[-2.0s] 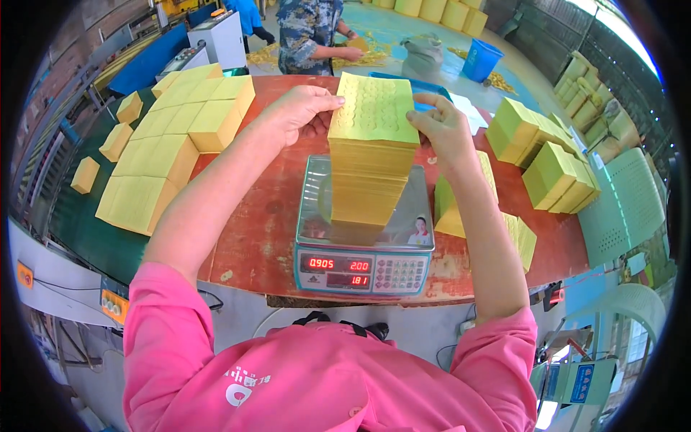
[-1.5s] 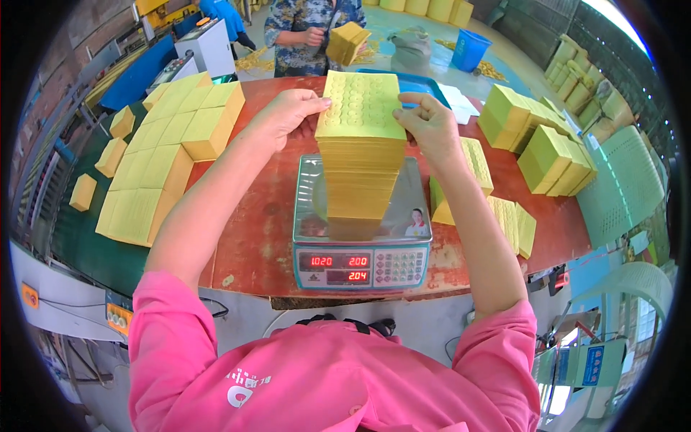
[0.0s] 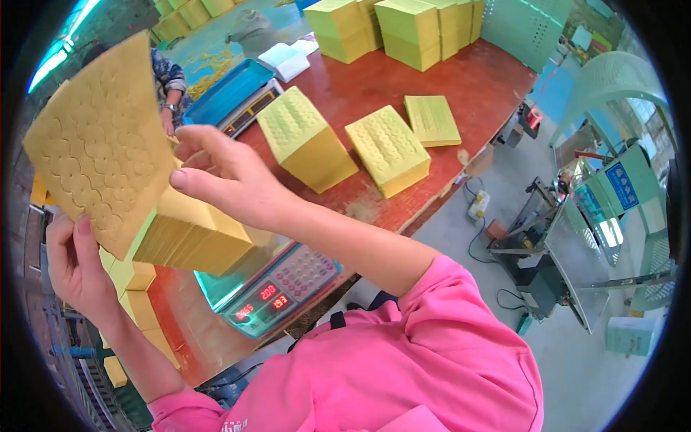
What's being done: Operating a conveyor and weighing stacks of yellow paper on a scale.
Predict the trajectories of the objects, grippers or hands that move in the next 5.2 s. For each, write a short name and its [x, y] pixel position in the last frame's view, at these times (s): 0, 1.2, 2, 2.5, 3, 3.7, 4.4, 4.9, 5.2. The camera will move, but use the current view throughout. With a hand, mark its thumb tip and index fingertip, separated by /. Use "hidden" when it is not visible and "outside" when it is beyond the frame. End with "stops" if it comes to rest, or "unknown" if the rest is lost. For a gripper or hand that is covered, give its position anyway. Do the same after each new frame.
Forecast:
thin bunch of embossed yellow sheets: [103, 140] [432, 111] stops
thin bunch of embossed yellow sheets: [385, 143] [379, 142] [364, 176] [130, 191] [147, 192] [147, 193] [154, 193] [159, 193] [161, 193]
left hand: [85, 218]/[89, 225] [383, 181]/[381, 172] [328, 218]/[336, 219] [113, 213]/[118, 225] [133, 212]/[136, 224] [125, 225]/[134, 231] [148, 290]/[159, 286] [124, 254]/[143, 247] [127, 218]/[150, 210]
right hand: [176, 178]/[178, 147] [450, 129]/[448, 125] [406, 179]/[398, 170] [142, 168]/[143, 143] [161, 169]/[161, 149] [178, 162]/[179, 148] [234, 184]/[229, 180] [219, 153]/[217, 153] [211, 171]/[210, 186]

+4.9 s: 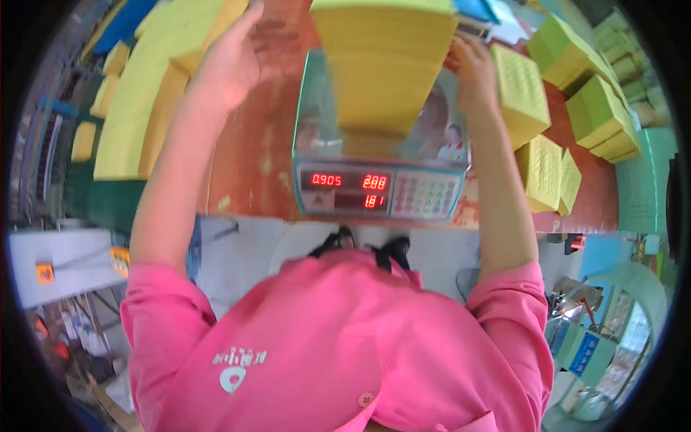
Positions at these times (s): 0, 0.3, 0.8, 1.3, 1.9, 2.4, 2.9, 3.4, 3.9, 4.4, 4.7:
tall yellow paper stack: [383, 59] [371, 47] [383, 73] [412, 137] [581, 99] [568, 97] [593, 111] [584, 100] stops
thin bunch of embossed yellow sheets: outside [369, 1] [342, 31] [353, 104] [574, 84] [569, 79] [602, 100] hidden hidden hidden hidden
yellow paper stack: [206, 44] [206, 44] [206, 44] [206, 44] [206, 44] [206, 44] [206, 44] [206, 44] [206, 44] [220, 43] [220, 52]
left hand: [262, 8]/[288, 22] outside/[351, 0] [325, 23]/[338, 41] [336, 109]/[348, 116] [590, 86]/[579, 88] [577, 79]/[566, 86] [603, 114]/[588, 102] [314, 119]/[319, 118] [183, 96]/[190, 97] [222, 41]/[207, 29] [225, 44]/[210, 34]
right hand: [455, 37]/[446, 34] [423, 37]/[396, 45] [408, 165]/[397, 160] [475, 193]/[458, 182] [583, 130]/[573, 122] [573, 139]/[564, 135] [586, 164]/[583, 154] [456, 189]/[439, 183] [201, 112]/[196, 115] [223, 7]/outside [228, 12]/[239, 1]

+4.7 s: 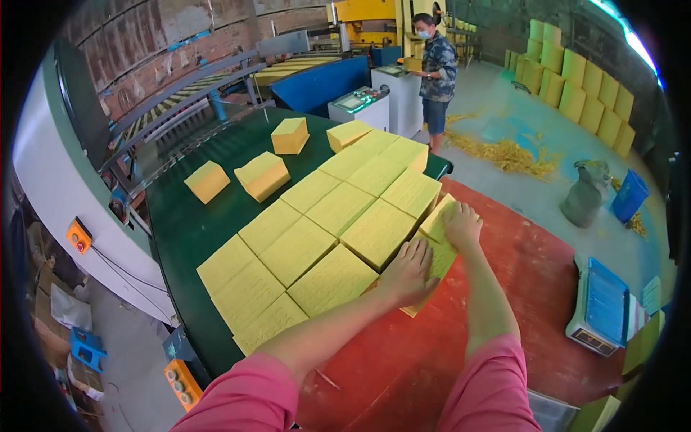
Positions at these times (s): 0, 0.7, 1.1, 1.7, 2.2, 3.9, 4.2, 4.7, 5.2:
yellow paper stack: [424, 275] [418, 369] [405, 374] [419, 417] [422, 410] outside outside outside outside
yellow paper stack: [443, 221] [484, 305] [474, 331] stops
yellow paper stack: [333, 283] [333, 283] [337, 336] [337, 338] [326, 349] stops
left hand: [439, 279]/[429, 246] [438, 397]/[445, 361] [312, 391]/[335, 379] [318, 383]/[345, 375] [423, 411]/[439, 375] outside/[523, 424] [550, 411]/[562, 392] [554, 404]/[558, 389] [563, 404]/[578, 394]
right hand: [447, 215]/[460, 205] [486, 301]/[505, 287] [407, 328]/[411, 313] [379, 409]/[387, 399] outside unknown

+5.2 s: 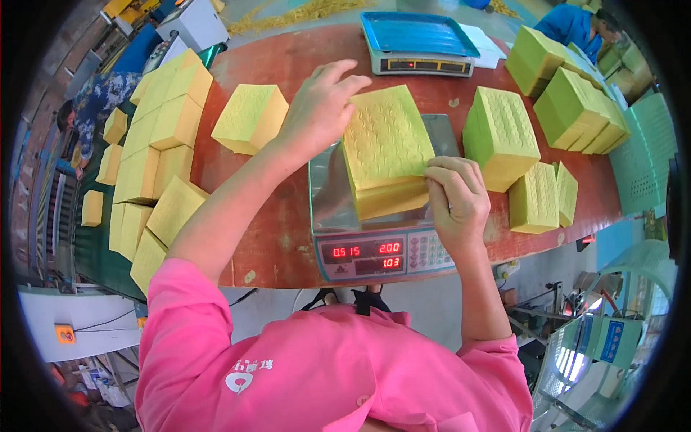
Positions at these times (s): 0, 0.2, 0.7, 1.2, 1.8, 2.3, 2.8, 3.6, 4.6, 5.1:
yellow paper stack: [389, 151] [387, 151] [380, 151] [390, 183] stops
yellow paper stack: [250, 119] [250, 119] [250, 119] [250, 119] [261, 144] [245, 257] [253, 269] [231, 307] [382, 103] [384, 105]
left hand: [355, 100]/[364, 83] [385, 149]/[401, 123] [388, 201]/[403, 131] [323, 102]/[298, 55] [268, 128]/[254, 117] [253, 258]/[221, 232] [238, 286]/[255, 269] [217, 325]/[222, 304] [347, 85]/[351, 88] [351, 86]/[353, 95]
right hand: [433, 179]/[434, 171] [435, 180]/[434, 172] [416, 199]/[417, 164] [401, 228]/[414, 178] [309, 282]/[300, 264] [256, 232]/[247, 207] [262, 259]/[266, 234] [278, 290]/[280, 271] [432, 100]/[412, 103] [429, 110]/[413, 110]

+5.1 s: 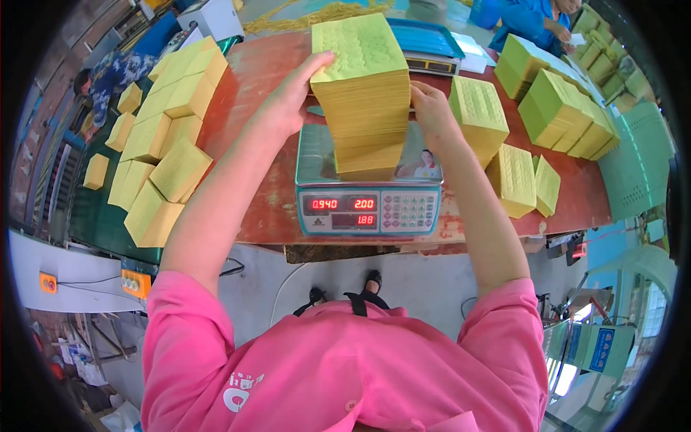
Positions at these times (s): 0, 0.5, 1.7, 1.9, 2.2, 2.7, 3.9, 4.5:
yellow paper stack: [369, 146] [369, 146] [369, 146] [369, 146] [369, 146] [369, 146] [398, 180] [536, 120]
yellow paper stack: [361, 73] [359, 68] [362, 95] [362, 95] [362, 95] [362, 95] [344, 125] [532, 76]
left hand: [333, 53]/[338, 67] [317, 54]/[324, 64] [225, 187]/[257, 184] [229, 173]/[261, 171] [236, 158]/[267, 161] [278, 47]/[311, 58] [289, 98]/[309, 104] [532, 58]/[527, 66]
right hand: [401, 83]/[389, 86] [407, 89]/[396, 88] [445, 193]/[433, 182] [436, 197]/[425, 183] [437, 204]/[427, 192] [406, 91]/[396, 83] [418, 206]/[406, 189] [546, 124]/[533, 119]

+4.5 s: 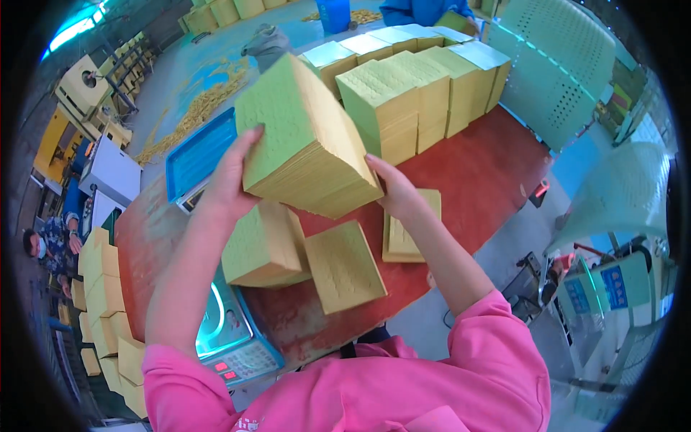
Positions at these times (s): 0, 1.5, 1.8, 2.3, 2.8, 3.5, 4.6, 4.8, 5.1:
yellow paper stack: [133, 359] [133, 359] [133, 359] [144, 351] [118, 334] stops
yellow paper stack: [139, 393] [139, 393] [139, 393] [139, 394] [141, 394] [146, 391] [168, 396] [149, 374] [153, 322]
left hand: [251, 129]/[272, 129] [152, 381]/[154, 374] [149, 410]/[148, 407] [153, 392]/[133, 385] [156, 395]/[135, 386] [135, 398]/[140, 399] [161, 394]/[155, 381] [151, 382]/[153, 363] [160, 319]/[165, 299]
right hand: [367, 156]/[352, 158] [224, 374]/[215, 373] [145, 365]/[149, 347] [134, 342]/[143, 332] [103, 325]/[107, 316] [141, 377]/[137, 369] [187, 413]/[183, 407] [173, 410]/[156, 402] [168, 341]/[150, 325]

